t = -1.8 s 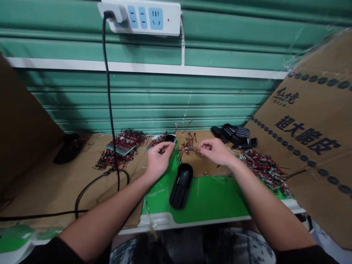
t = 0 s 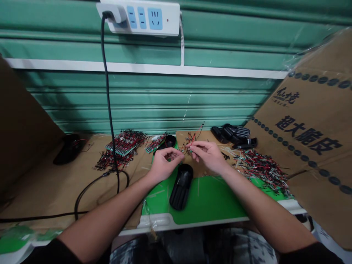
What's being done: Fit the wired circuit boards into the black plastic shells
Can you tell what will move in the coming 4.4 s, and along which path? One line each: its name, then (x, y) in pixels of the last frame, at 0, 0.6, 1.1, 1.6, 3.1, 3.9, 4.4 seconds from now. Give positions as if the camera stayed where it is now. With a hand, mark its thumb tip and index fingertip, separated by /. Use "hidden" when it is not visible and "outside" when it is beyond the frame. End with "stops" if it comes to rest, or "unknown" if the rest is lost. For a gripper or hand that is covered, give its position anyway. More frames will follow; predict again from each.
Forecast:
black plastic shell: (181, 186) (181, 186) (181, 186) (179, 185) (181, 158) stops
small circuit board with red and black wires: (188, 147) (183, 150) (183, 152) (197, 139) (183, 152) (183, 154) (183, 156)
left hand: (186, 156)/(183, 158) (184, 150)/(181, 152) (184, 150)/(181, 151) (195, 188)/(183, 168) (187, 154)/(183, 153) stops
right hand: (189, 147)/(186, 148) (186, 152)/(184, 151) (186, 157)/(183, 154) (198, 140)/(195, 138) (187, 155)/(183, 153) (188, 157)/(181, 154) (187, 158)/(179, 155)

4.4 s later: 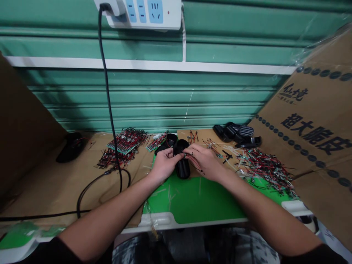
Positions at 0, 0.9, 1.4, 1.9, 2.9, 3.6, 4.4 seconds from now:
black plastic shell: (182, 159) (181, 158) (182, 161) (178, 160) (187, 169) (185, 169) (183, 167)
left hand: (188, 155)/(184, 153) (185, 152)/(183, 149) (187, 155)/(184, 152) (180, 153)/(177, 153) (196, 163)/(194, 159) (192, 159)/(191, 162) (186, 157)/(188, 160)
right hand: (189, 157)/(180, 154) (183, 153)/(184, 156) (184, 155)/(189, 160) (183, 172)/(179, 160) (190, 150)/(189, 150) (192, 151)/(193, 151) (192, 152)/(191, 152)

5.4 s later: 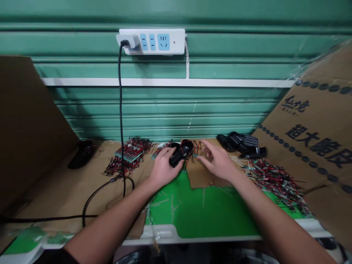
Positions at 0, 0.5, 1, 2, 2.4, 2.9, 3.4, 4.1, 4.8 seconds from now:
black plastic shell: (181, 153) (172, 148) stops
black plastic shell: (225, 143) (226, 142) (225, 142) (203, 198) stops
small circuit board with red and black wires: hidden (184, 169) (184, 169) (183, 169) (184, 167) (182, 169) (189, 165) (189, 161) (189, 160)
left hand: (181, 160)/(179, 148) (173, 155)/(169, 147) (175, 156)/(167, 143) (186, 170)/(183, 173) (182, 170)/(183, 171) (184, 172)/(183, 170) (192, 163)/(187, 161) (191, 163)/(187, 161) (188, 160)/(188, 160)
right hand: (199, 157)/(199, 141) (228, 148)/(230, 146) (229, 142)/(230, 142) (200, 166)/(199, 166) (202, 158)/(202, 161) (202, 161)/(203, 160) (191, 165)/(191, 166) (192, 161)/(194, 165) (191, 160)/(192, 163)

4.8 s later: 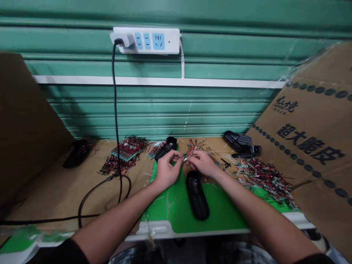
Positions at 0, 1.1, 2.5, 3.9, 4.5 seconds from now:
small circuit board with red and black wires: (184, 158) (182, 153) (190, 159) (194, 154) (199, 147)
left hand: (183, 159)/(183, 159) (185, 155)/(179, 157) (187, 159)/(185, 161) (197, 168)/(188, 159) (201, 192)/(190, 174)
right hand: (186, 159)/(187, 162) (204, 166)/(204, 170) (191, 159)/(194, 155) (199, 154)/(194, 152) (200, 150)/(198, 146)

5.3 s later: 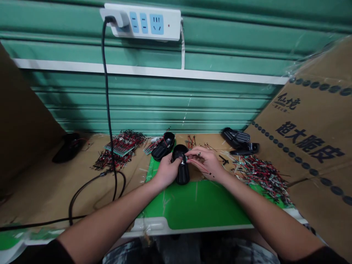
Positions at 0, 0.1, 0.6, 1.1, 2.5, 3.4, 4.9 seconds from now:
black plastic shell: (181, 164) (181, 165) (182, 164) (183, 165) (183, 162) (180, 162) (185, 171)
left hand: (184, 157)/(183, 158) (185, 157)/(184, 158) (187, 158)/(186, 159) (189, 160)/(187, 159) (186, 157)/(184, 155) (189, 158)/(185, 156) (194, 168)/(192, 163)
right hand: (188, 161)/(185, 157) (187, 160)/(184, 157) (187, 161)/(183, 159) (187, 162)/(185, 159) (188, 160)/(187, 160) (197, 149)/(196, 149) (196, 168)/(185, 162)

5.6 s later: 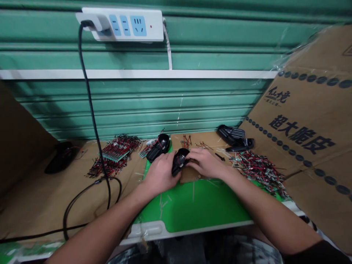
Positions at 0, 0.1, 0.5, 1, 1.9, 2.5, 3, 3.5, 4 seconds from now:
black plastic shell: (179, 161) (179, 160) (193, 144) (209, 137) stops
black plastic shell: (227, 136) (227, 136) (227, 136) (226, 136) (225, 135) (187, 160) (194, 168) (187, 177) (191, 187)
left hand: (180, 172)/(178, 153) (179, 170)/(178, 156) (183, 166)/(179, 150) (184, 172)/(185, 165) (180, 169)/(182, 163) (189, 173)/(183, 157) (184, 177)/(191, 174) (173, 167)/(184, 161) (179, 161)/(180, 159)
right hand: (187, 163)/(183, 162) (187, 163)/(183, 162) (203, 147)/(204, 147) (219, 143)/(219, 134) (226, 133)/(231, 133) (193, 149)/(198, 151) (210, 165)/(200, 163) (191, 161)/(186, 158) (188, 168)/(193, 168)

